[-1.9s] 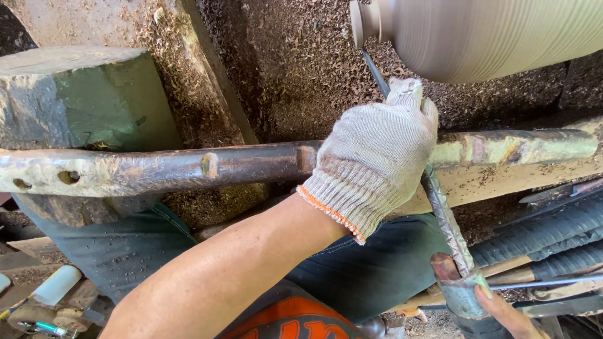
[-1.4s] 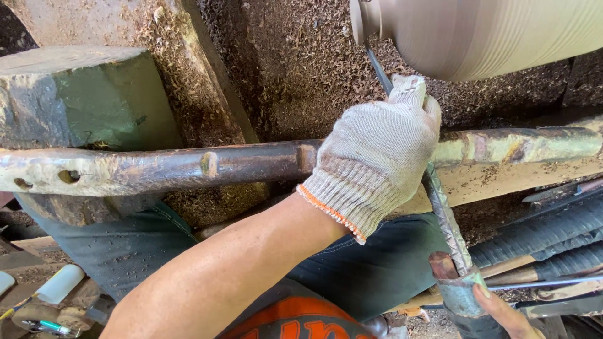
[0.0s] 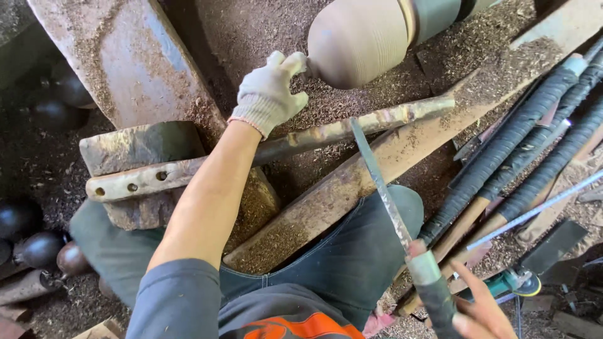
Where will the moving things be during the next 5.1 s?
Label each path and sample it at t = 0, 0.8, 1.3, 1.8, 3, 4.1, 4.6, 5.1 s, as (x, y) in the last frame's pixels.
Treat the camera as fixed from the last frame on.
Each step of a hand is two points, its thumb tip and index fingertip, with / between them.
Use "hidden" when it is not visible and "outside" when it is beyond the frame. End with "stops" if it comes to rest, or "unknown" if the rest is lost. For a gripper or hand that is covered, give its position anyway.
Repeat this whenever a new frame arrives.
long metal turning chisel with black-wrapped handle: (400, 231) (362, 230) (335, 230) (337, 227) (338, 226) (337, 232) (337, 231) (341, 228)
long wooden tool-rest bar with holes: (278, 148) (311, 149) (348, 148) stops
left hand: (305, 100)/(298, 70) (304, 142)/(328, 129) (330, 156)/(334, 143) stops

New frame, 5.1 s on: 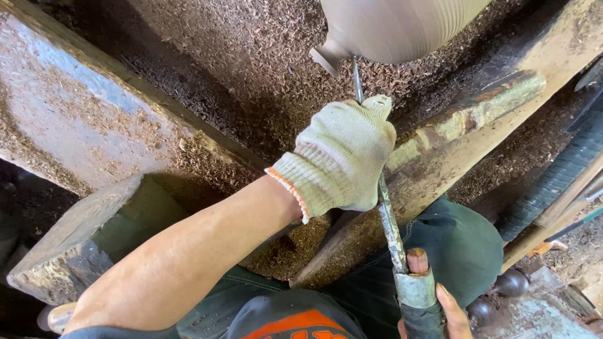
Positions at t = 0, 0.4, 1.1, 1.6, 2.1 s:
right hand: (441, 290)/(414, 287) (443, 286)/(418, 285) (444, 288)/(414, 289) (433, 313)/(431, 293) (437, 286)/(402, 301)

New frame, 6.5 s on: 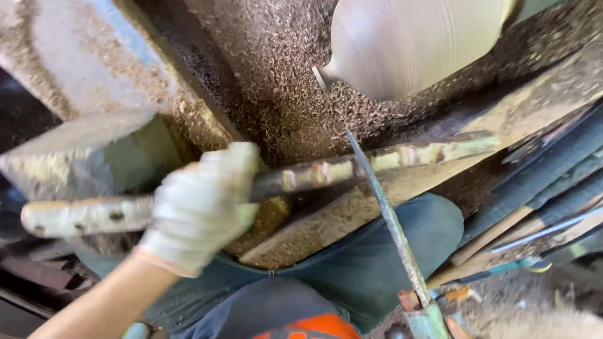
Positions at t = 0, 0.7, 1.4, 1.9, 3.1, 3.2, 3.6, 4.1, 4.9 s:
long metal turning chisel with black-wrapped handle: hidden (407, 223) (400, 203) (402, 202) (413, 210) (415, 211) (406, 208) (403, 205) (409, 204)
long wooden tool-rest bar with holes: (264, 185) (265, 160) stops
left hand: (243, 182)/(249, 154) (317, 156)/(350, 135) (352, 136)/(352, 109) (353, 145)/(350, 110) (362, 153)/(356, 108) (361, 152)/(357, 110) (360, 151)/(355, 113) stops

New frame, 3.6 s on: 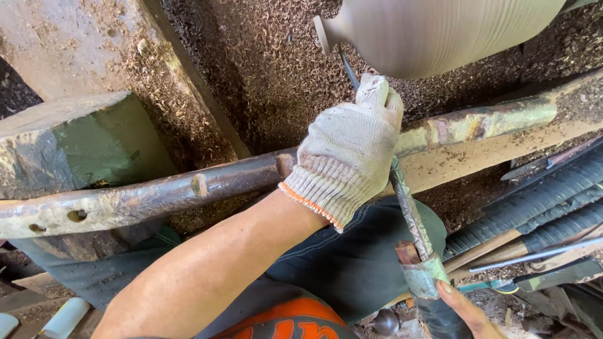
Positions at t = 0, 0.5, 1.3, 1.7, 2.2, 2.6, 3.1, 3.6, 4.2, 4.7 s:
long metal turning chisel with black-wrapped handle: (412, 217) (414, 216) (415, 213) (412, 217) (376, 231) (371, 221) (368, 220) (370, 221) stops
left hand: (384, 158)/(385, 112) (381, 152)/(382, 107) (384, 153)/(383, 111) (383, 151)/(388, 101) (368, 150)/(370, 134) (367, 153)/(372, 118) (361, 155)/(372, 118) (360, 161)/(367, 130) (360, 162)/(366, 124) (361, 163)/(365, 138)
right hand: (446, 287)/(422, 278) (449, 332)/(449, 285) (462, 329)/(451, 288) (447, 332)/(445, 290) (396, 293)/(376, 306) (358, 336)/(382, 290) (372, 320)/(381, 296) (389, 279)/(358, 296) (395, 285)/(356, 297) (393, 285)/(370, 292)

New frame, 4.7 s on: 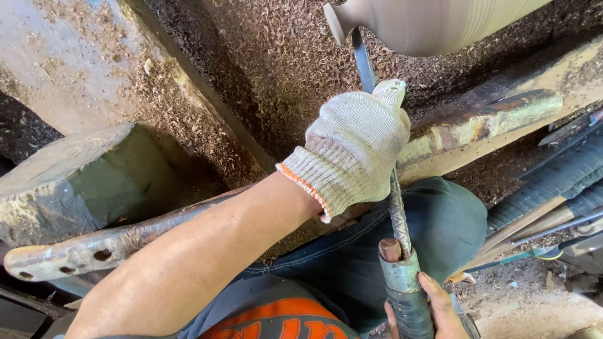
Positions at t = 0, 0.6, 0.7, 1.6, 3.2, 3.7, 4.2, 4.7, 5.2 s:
long metal turning chisel with black-wrapped handle: (399, 215) (398, 213) (398, 213) (399, 219) (384, 206) (387, 207) (389, 238) (361, 228) (376, 221)
long wooden tool-rest bar with holes: (292, 181) (292, 181) (292, 181) (292, 181) (292, 181) (292, 181) (337, 174) (314, 174) (314, 174)
left hand: (380, 167)/(381, 140) (376, 163)/(381, 134) (376, 167)/(377, 140) (371, 165)/(377, 135) (360, 73)/outside (397, 170)/(404, 106) (391, 155)/(444, 126) (366, 162)/(390, 131) (374, 163)/(383, 118)
right hand: (424, 276)/(401, 282) (424, 272)/(402, 278) (426, 270)/(401, 280) (438, 284)/(394, 303) (416, 307)/(431, 267) (458, 274)/(443, 289) (431, 312)/(413, 298) (378, 317)/(382, 293) (411, 291)/(379, 294)

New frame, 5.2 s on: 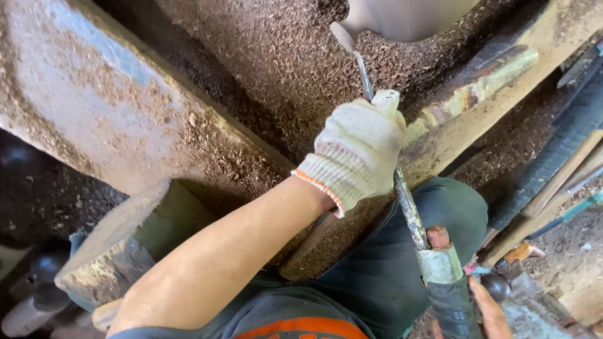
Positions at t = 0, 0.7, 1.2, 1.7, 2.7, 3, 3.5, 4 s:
long metal turning chisel with black-wrapped handle: (411, 213) (410, 206) (410, 204) (412, 205) (412, 201) (413, 202) (401, 210) (399, 209)
left hand: (388, 156)/(385, 115) (381, 161)/(377, 138) (378, 159)/(373, 129) (381, 161)/(377, 137) (380, 162)/(373, 136) (378, 164)/(374, 124) (375, 164)/(376, 132) (373, 164)/(373, 143)
right hand: (471, 280)/(438, 289) (468, 268)/(443, 269) (475, 269)/(453, 266) (477, 268)/(448, 270) (460, 292)/(456, 266) (481, 266)/(454, 267) (461, 278)/(423, 283) (454, 272)/(417, 285)

